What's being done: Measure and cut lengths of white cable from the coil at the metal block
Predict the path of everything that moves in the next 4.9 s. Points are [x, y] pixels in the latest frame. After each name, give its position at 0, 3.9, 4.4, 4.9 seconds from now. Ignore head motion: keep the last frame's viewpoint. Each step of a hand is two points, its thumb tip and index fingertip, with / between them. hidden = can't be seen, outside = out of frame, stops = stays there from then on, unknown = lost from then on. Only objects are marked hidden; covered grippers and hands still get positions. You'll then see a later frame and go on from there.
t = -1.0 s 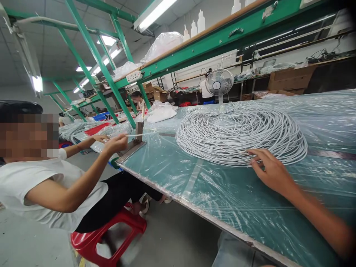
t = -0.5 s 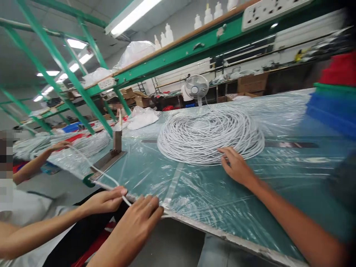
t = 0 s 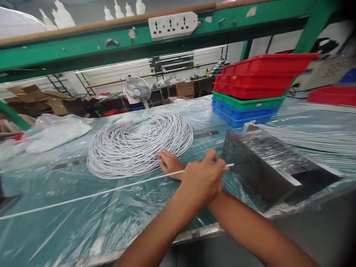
white cable length: [117, 189] [156, 197] hidden hidden

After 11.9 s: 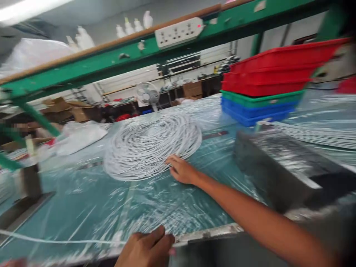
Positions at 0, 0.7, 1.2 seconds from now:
white cable length: [67, 242] [162, 179] [157, 177]
left hand: [167, 239]/[170, 242] [247, 155]/[249, 155] [248, 155]/[250, 157]

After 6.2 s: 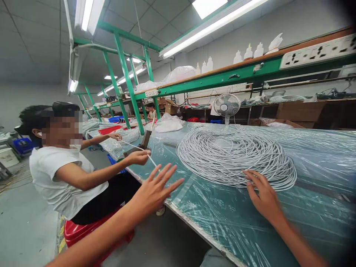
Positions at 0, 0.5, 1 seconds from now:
white cable length: [135, 148] [154, 170] [239, 175]
left hand: [167, 190]/[182, 182] [211, 229]/[205, 229] outside
right hand: [247, 181]/[241, 170] [242, 182]/[235, 172] [241, 185]/[233, 173]

